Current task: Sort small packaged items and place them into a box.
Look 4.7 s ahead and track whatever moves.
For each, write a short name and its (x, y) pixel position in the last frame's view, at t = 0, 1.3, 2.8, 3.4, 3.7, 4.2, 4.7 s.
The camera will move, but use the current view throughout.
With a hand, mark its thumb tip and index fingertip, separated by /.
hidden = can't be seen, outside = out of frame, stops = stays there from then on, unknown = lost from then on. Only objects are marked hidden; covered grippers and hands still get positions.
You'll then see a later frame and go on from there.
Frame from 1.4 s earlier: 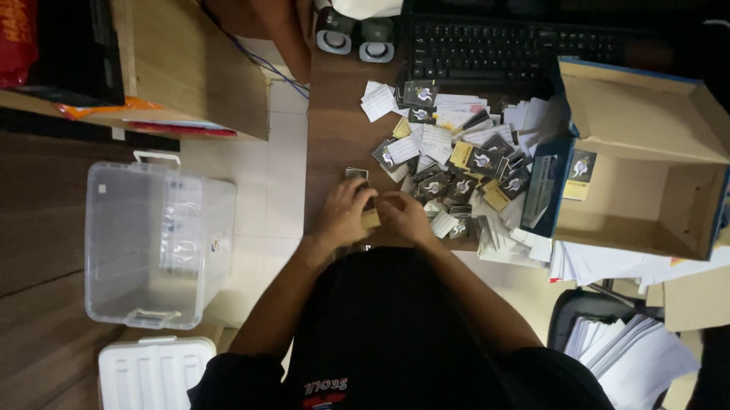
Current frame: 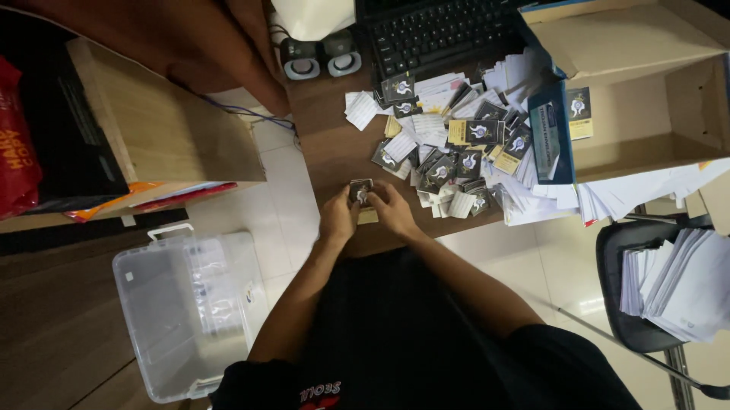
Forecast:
stack of black and yellow card packets: (364, 200) hidden hidden (361, 205) (360, 203) (360, 200) (348, 206)
black and yellow card packet: (471, 132) (490, 129) (414, 183) (358, 202) (356, 200) hidden hidden
left hand: (357, 203)/(349, 184) (461, 118)/(457, 111) (393, 187)/(391, 179) (357, 214)/(352, 209) (356, 211)/(352, 209) (357, 206)/(348, 193) (345, 209)/(335, 195)
right hand: (371, 195)/(373, 182) (471, 183)/(466, 178) (427, 176)/(421, 165) (377, 190)/(375, 183) (380, 192)/(377, 185) (370, 201)/(367, 192) (357, 214)/(355, 199)

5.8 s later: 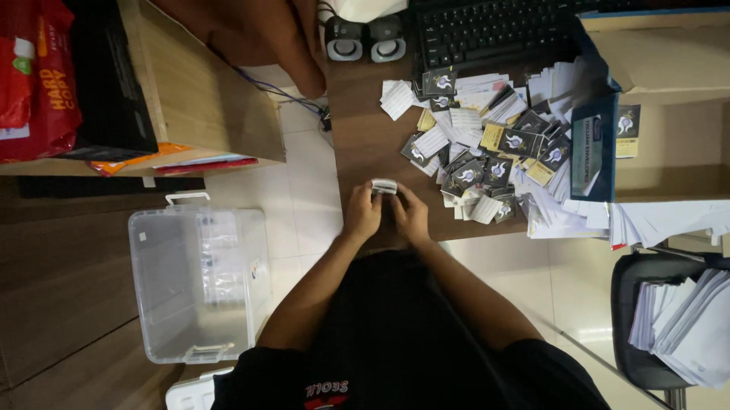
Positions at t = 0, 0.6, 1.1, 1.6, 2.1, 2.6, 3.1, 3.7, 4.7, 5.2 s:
stack of black and yellow card packets: (384, 190) (448, 192) (611, 211) (709, 199) (667, 144) (642, 142) (641, 139) (647, 136) stops
left hand: (380, 195)/(375, 180) (453, 217)/(466, 180) (607, 247)/(663, 194) (702, 244)/outside (666, 170)/(673, 152) (643, 163)/(644, 149) (642, 162)/(640, 153) (696, 156)/(697, 145) (519, 141)/(517, 133) (514, 119)/(512, 103)
right hand: (394, 196)/(394, 182) (439, 199)/(445, 191) (593, 219)/(591, 204) (683, 208)/(683, 198) (652, 147)/(654, 141) (630, 146)/(631, 134) (634, 143)/(632, 137) (692, 132)/(684, 127) (548, 171)/(534, 170) (546, 194)/(535, 190)

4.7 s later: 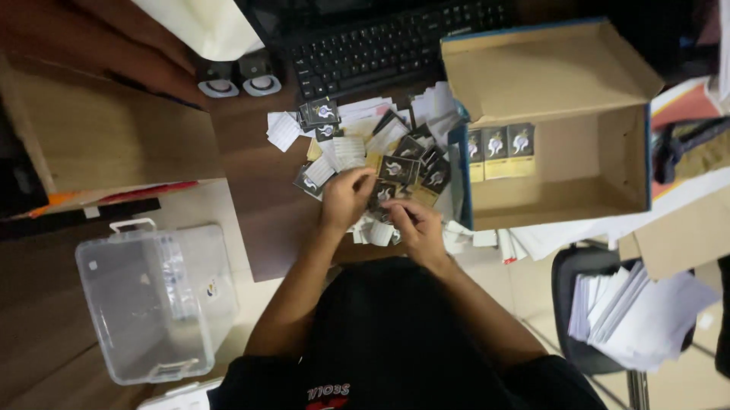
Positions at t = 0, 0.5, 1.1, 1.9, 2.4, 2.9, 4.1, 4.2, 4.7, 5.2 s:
stack of black and yellow card packets: hidden hidden (388, 152) (384, 201) (284, 218) (272, 230) stops
left hand: (372, 177)/(372, 169) (393, 146)/(389, 130) (389, 160)/(383, 149) (388, 219)/(383, 217) (284, 238)/(270, 223) (281, 249)/(267, 230) (384, 204)/(397, 177) (385, 202)/(396, 174) (394, 194)/(387, 154) (368, 191)/(364, 172)
right hand: (395, 208)/(385, 207) (412, 225)/(405, 219) (422, 232)/(415, 225) (398, 207)/(389, 195) (314, 206)/(308, 205) (286, 232)/(290, 216) (409, 219)/(400, 221) (410, 222)/(402, 221) (396, 214)/(390, 214) (385, 210)/(380, 209)

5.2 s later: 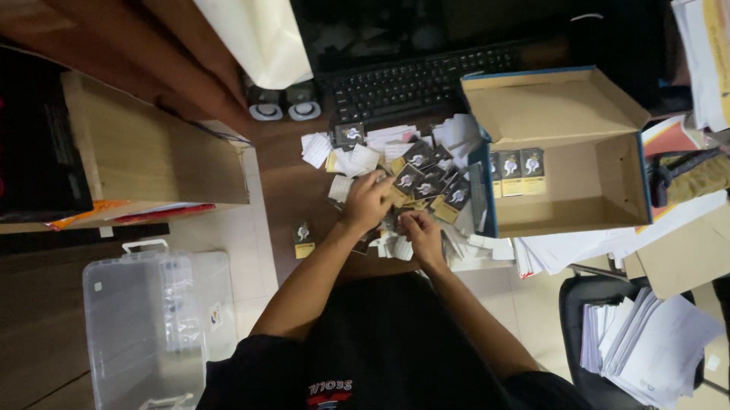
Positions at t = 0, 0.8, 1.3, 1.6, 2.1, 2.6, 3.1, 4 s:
black and yellow card packet: (387, 188) (352, 227) (303, 239) (300, 235) hidden hidden hidden hidden
left hand: (394, 196)/(392, 178) (342, 228)/(339, 219) (295, 241)/(289, 230) (293, 236)/(287, 226) (295, 247)/(290, 234) (298, 246)/(303, 233) (309, 226)/(301, 214) (394, 188)/(390, 180)
right hand: (407, 217)/(402, 216) (365, 229)/(367, 221) (307, 240)/(313, 234) (312, 236)/(316, 228) (323, 234)/(329, 231) (320, 238)/(321, 226) (335, 230)/(334, 220) (433, 223)/(430, 217)

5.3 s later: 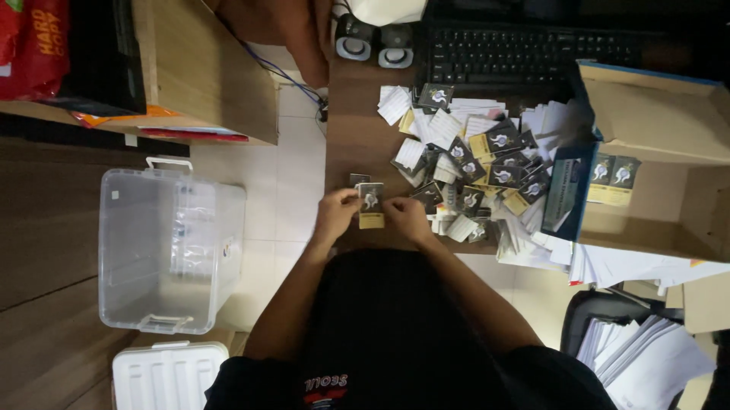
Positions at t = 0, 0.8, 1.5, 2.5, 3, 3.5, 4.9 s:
stack of black and yellow card packets: (359, 186) (359, 186) (363, 199) (380, 199) (402, 200) hidden (400, 199)
left hand: (362, 201)/(360, 194) (352, 193)/(346, 188) (355, 220)/(363, 201) (375, 211)/(376, 191) (389, 205)/(388, 187) (442, 170)/(441, 166) (438, 209)/(434, 202)
right hand: (389, 204)/(386, 209) (375, 202)/(377, 204) (386, 188)/(374, 204) (392, 191)/(384, 194) (427, 188)/(410, 193) (460, 203)/(445, 201) (457, 204)/(450, 199)

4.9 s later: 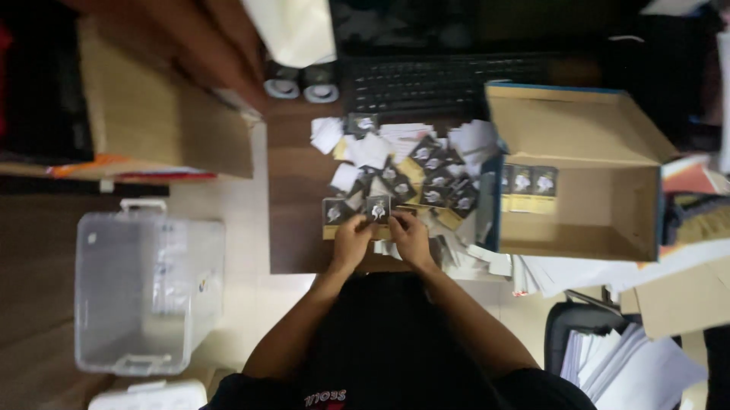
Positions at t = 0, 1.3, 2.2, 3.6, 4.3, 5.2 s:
stack of black and yellow card packets: (335, 218) (334, 219) (317, 213) (451, 281) (549, 333) (611, 223)
left hand: (373, 225)/(371, 218) (329, 221)/(322, 210) (312, 216)/(311, 204) (447, 308)/(477, 271) (536, 354)/(597, 338) (606, 265)/(636, 220)
right hand: (391, 218)/(387, 215) (339, 220)/(347, 203) (324, 217)/(327, 212) (448, 283)/(449, 269) (532, 331)/(535, 316) (595, 219)/(601, 213)

